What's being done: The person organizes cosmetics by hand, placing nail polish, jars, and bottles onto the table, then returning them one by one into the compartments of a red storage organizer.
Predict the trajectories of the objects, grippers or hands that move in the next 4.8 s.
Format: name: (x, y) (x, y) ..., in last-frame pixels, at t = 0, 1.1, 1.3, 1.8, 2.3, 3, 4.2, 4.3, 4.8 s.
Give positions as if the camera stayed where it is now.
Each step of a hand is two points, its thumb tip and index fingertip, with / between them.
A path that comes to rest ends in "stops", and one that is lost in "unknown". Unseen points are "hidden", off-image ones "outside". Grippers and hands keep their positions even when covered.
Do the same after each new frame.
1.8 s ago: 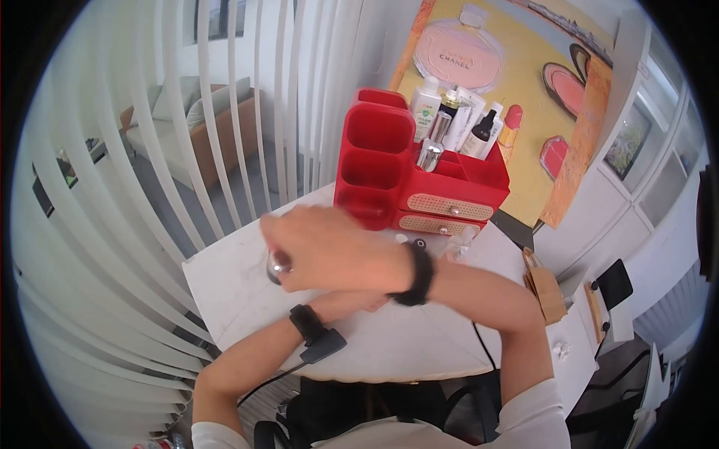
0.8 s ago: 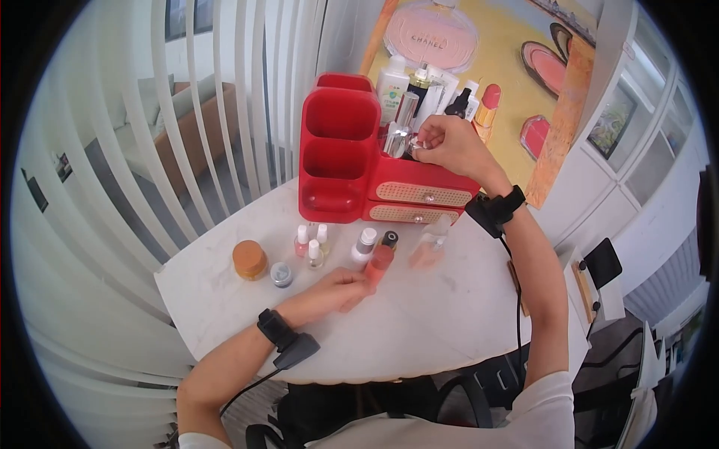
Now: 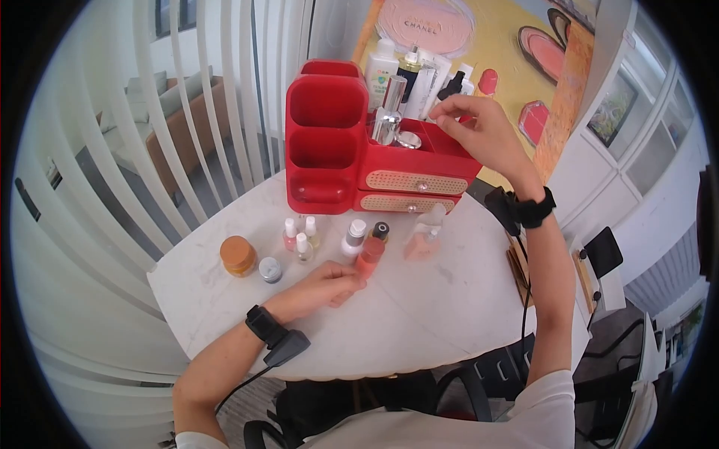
amber jar with brown lid: (238, 256) (238, 256) (238, 256) (217, 251) (438, 133) (459, 142) stops
right hand: (443, 123)/(437, 122) (345, 231)/(336, 220) (269, 241)/(261, 228) (228, 254)/(220, 232) (449, 133)/(449, 112) (469, 148)/(459, 130) (464, 139)/(465, 127) (463, 138)/(465, 125) (335, 222)/(332, 212)

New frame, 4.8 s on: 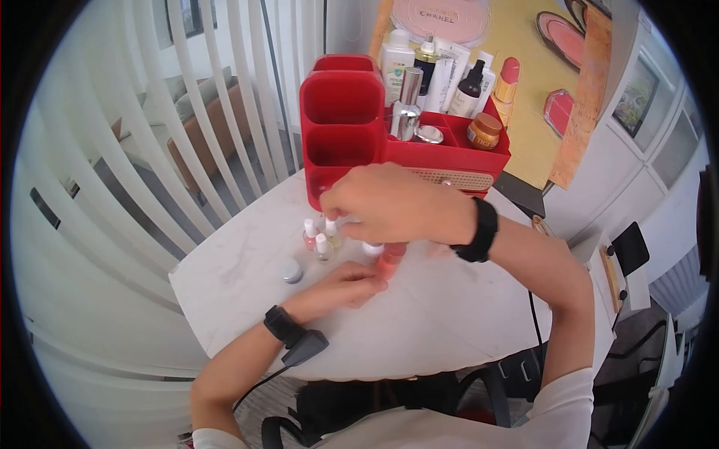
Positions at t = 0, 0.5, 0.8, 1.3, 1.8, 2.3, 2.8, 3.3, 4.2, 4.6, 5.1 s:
clear nail polish with white cap: (324, 248) (320, 244) (464, 121) (455, 119) (456, 125) (466, 137) stops
yellow nail polish with white cap: (334, 235) (334, 235) (334, 235) (334, 235) (334, 235) (334, 235) (334, 235) (327, 236) (463, 117) (456, 121) (477, 130)
right hand: (352, 223)/(349, 213) (332, 228)/(326, 220) (472, 111)/(465, 102) (460, 111)/(458, 101) (462, 117)/(458, 108) (471, 133)/(466, 124) (360, 203)/(356, 190) (328, 216)/(326, 204) (469, 108)/(466, 97) (459, 115)/(456, 105) (482, 129)/(475, 119)

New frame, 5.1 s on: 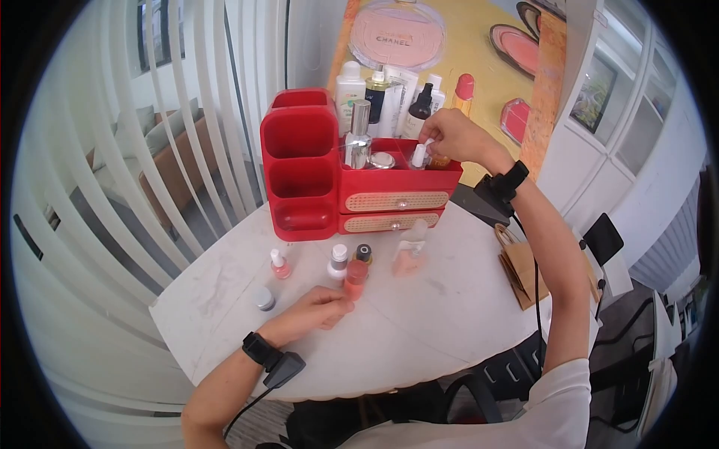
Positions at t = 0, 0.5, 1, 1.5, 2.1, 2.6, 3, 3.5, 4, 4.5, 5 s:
pink nail polish with white cap: (279, 265) (279, 265) (279, 265) (278, 265) (377, 156) (457, 154) (451, 160) stops
frosted clear bottle: (413, 236) (413, 236) (413, 236) (413, 236) (413, 236) (413, 236) (413, 236) (411, 240) (442, 135) (416, 120) (414, 128)
right hand: (432, 148)/(426, 140) (449, 142)/(443, 138) (448, 130)/(450, 125) (283, 254)/(280, 242) (390, 146)/(388, 131) (464, 142)/(466, 133) (455, 159)/(459, 149) (422, 229)/(424, 216) (462, 116)/(463, 101) (427, 102)/(431, 91) (421, 112)/(426, 101)

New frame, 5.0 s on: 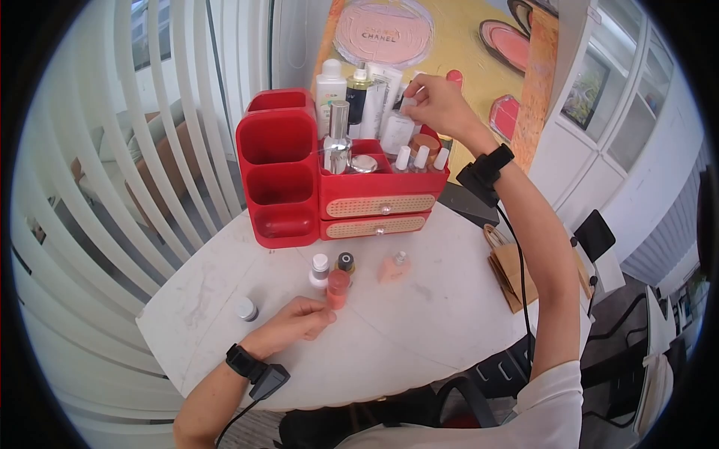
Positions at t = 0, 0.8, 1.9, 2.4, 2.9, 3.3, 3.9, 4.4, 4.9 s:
pale pink perfume bottle: (393, 267) (394, 265) (401, 137) (396, 148) stops
white bottle with silver collar: (319, 271) (319, 271) (319, 271) (319, 271) (319, 271) (319, 271) (319, 271) (309, 266) (390, 157)
left hand: (334, 315)/(313, 327) (333, 315)/(313, 327) (333, 315)/(313, 327) (333, 314)/(313, 327) (334, 314)/(312, 327) (335, 314)/(310, 326) (333, 322)/(318, 331) (327, 279)/(340, 252) (393, 155)/(399, 124)
right hand: (405, 111)/(410, 99) (408, 254)/(403, 244) (415, 123)/(418, 113) (405, 140)/(407, 128) (403, 132)/(401, 122) (365, 291)/(318, 253) (435, 246)/(427, 238) (441, 246)/(434, 241) (440, 247)/(432, 242)

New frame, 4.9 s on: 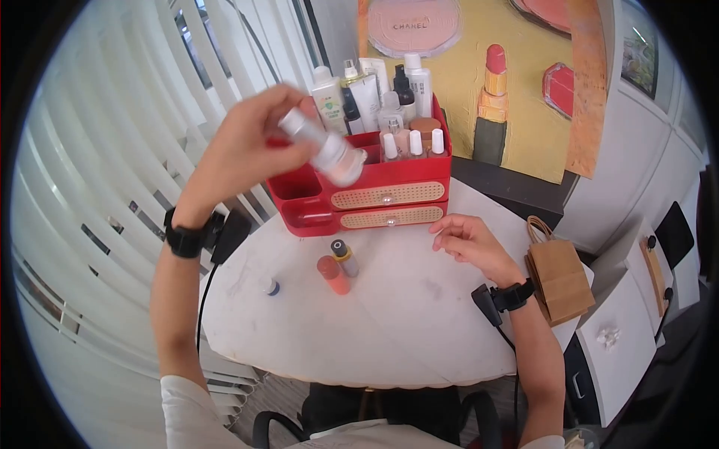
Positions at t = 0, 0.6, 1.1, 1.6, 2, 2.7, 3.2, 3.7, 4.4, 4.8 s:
white bottle with silver collar: (326, 150) (368, 128) stops
coral cosmetic bottle: (334, 275) (334, 275) (334, 275) (335, 276) (328, 213) (345, 135) stops
gray bottle with black cap and yellow band: (344, 257) (344, 257) (344, 257) (344, 257) (344, 257) (344, 257) (344, 257) (341, 257) (289, 93) (320, 116)
left hand: (308, 150)/(311, 121) (365, 115)/(361, 95) (361, 131)/(346, 119) (334, 271)/(325, 255) (309, 198)/(298, 180) (350, 118)/(339, 107) (356, 127)/(338, 116) (339, 253)/(340, 234) (278, 87)/(272, 75) (304, 124)/(320, 103)

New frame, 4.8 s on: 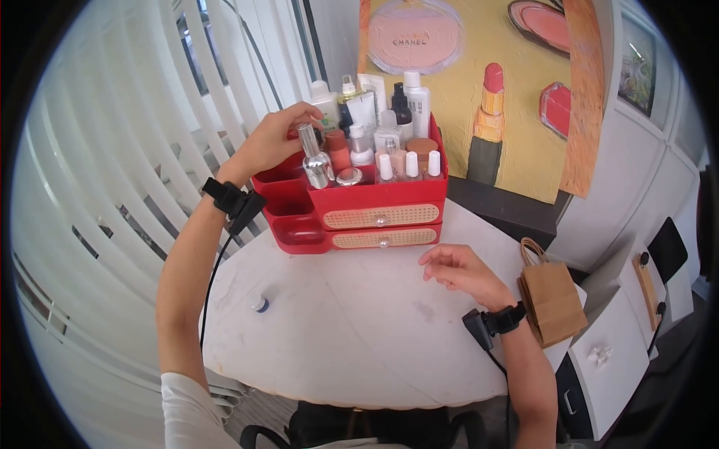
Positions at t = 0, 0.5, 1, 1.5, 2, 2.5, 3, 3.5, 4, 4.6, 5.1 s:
small blue jar with silver lid: (259, 303) (259, 303) (259, 303) (262, 302) (392, 138) (423, 136) stops
left hand: (299, 140)/(316, 119) (285, 144)/(299, 120) (261, 298)/(259, 278) (261, 304)/(261, 294) (384, 144)/(388, 121) (428, 137)/(422, 126) (416, 125)/(402, 118) (312, 300)/(307, 298) (347, 276)/(335, 283) (334, 279)/(313, 284) (338, 281)/(315, 285)
right hand: (429, 268)/(422, 265) (430, 269)/(422, 266) (429, 269)/(422, 268) (431, 268)/(423, 270) (431, 268)/(423, 270) (431, 266)/(422, 270) (430, 268)/(422, 270) (428, 269)/(421, 272) (431, 269)/(423, 272) (434, 263)/(435, 264) (433, 263)/(466, 261)

